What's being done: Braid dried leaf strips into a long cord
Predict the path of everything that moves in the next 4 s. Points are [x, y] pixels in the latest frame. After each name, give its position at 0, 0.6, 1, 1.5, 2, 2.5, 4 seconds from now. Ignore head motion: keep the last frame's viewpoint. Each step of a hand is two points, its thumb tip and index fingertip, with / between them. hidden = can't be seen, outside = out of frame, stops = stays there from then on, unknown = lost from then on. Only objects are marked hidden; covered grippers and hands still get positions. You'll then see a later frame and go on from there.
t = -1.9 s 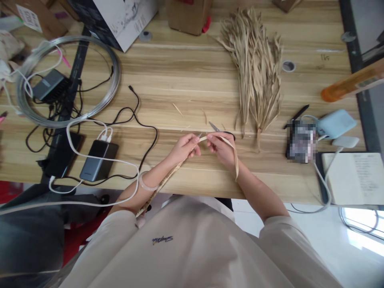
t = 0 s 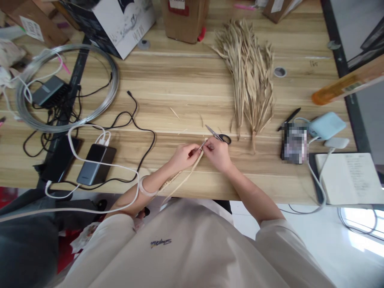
left hand: [201, 151]/[203, 152] [201, 151]/[203, 155] [201, 150]/[201, 154] [196, 147]/[200, 140] [193, 143]/[196, 138] [197, 146]/[200, 142] [194, 145]/[196, 138]
right hand: [203, 147]/[206, 149] [202, 146]/[207, 143] [203, 145]/[205, 141] [202, 146]/[197, 143] [202, 152]/[198, 151] [202, 147]/[195, 144] [198, 153]/[191, 150]

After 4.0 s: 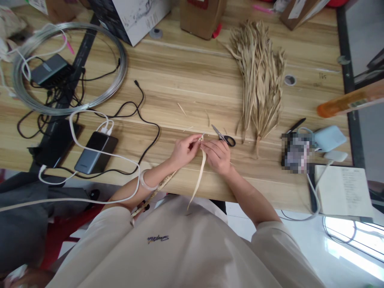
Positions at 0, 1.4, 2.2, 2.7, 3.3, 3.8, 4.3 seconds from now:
braided dried leaf cord: [174, 172] [178, 169] [177, 167] [175, 168] [200, 174] [200, 181] [199, 179]
left hand: [200, 143]/[202, 136] [206, 145]/[207, 146] [205, 139]/[201, 141] [203, 134]/[200, 139] [205, 172]/[206, 174] [199, 186]/[198, 180] [197, 184]/[201, 178]
right hand: [204, 151]/[197, 148] [208, 139]/[208, 142] [293, 163]/[304, 157] [296, 164]/[308, 157] [213, 181]/[208, 170] [205, 185]/[201, 182] [203, 184]/[197, 182]

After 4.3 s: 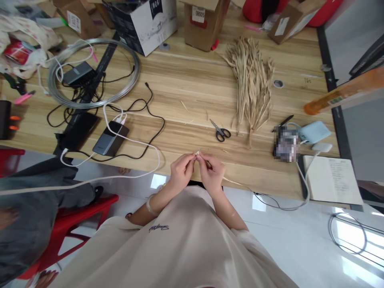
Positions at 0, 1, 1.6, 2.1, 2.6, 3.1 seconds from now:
braided dried leaf cord: [196, 155] [199, 154] [195, 165] [192, 172] [185, 147] [192, 123]
left hand: [195, 159]/[199, 156] [197, 159]/[199, 160] [192, 171]/[190, 165] [172, 191]/[174, 190] [183, 174]/[183, 166] [198, 137]/[199, 128]
right hand: [200, 157]/[195, 156] [199, 153]/[197, 158] [202, 157]/[202, 162] [223, 145]/[220, 148] [189, 190]/[186, 184] [172, 211]/[169, 215]

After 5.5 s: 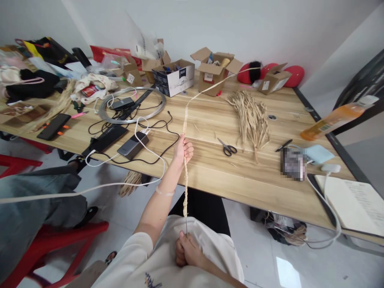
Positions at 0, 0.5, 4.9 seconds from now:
braided dried leaf cord: [185, 158] [178, 152] [196, 144]
left hand: [184, 134]/[185, 144] [178, 120]/[182, 128] [191, 166]/[190, 161]

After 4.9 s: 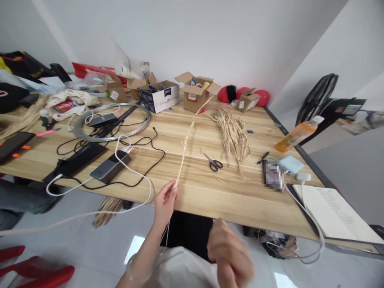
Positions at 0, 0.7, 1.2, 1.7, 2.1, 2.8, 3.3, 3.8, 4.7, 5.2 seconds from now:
braided dried leaf cord: [182, 162] [190, 187] [186, 189] [188, 187] [192, 185] [188, 180] [192, 173] [194, 163] [208, 150] [204, 150]
left hand: [177, 187]/[176, 181] [151, 253]/[154, 242] [152, 250]/[150, 254] [159, 247]/[157, 253] [160, 245]/[154, 265] [158, 240]/[159, 249] [164, 232]/[164, 237] [170, 216]/[171, 224] [168, 231]/[169, 239] [166, 235]/[162, 256]

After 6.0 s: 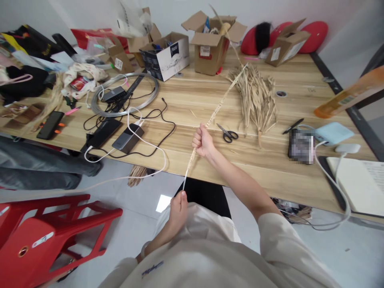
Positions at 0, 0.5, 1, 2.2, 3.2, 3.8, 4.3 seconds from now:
braided dried leaf cord: [212, 118] [215, 125] [208, 136] [201, 134] [195, 108] [215, 124] [198, 141]
left hand: [183, 191]/[183, 205] [166, 206]/[165, 219] [156, 224]/[156, 236] [165, 210]/[163, 222] [177, 179]/[177, 192] [177, 199]/[180, 205] [159, 218]/[161, 217]
right hand: [202, 122]/[203, 135] [239, 99]/[231, 105] [245, 90]/[238, 105] [221, 98]/[217, 117] [186, 118]/[186, 127] [216, 133]/[218, 129] [200, 134]/[197, 134]

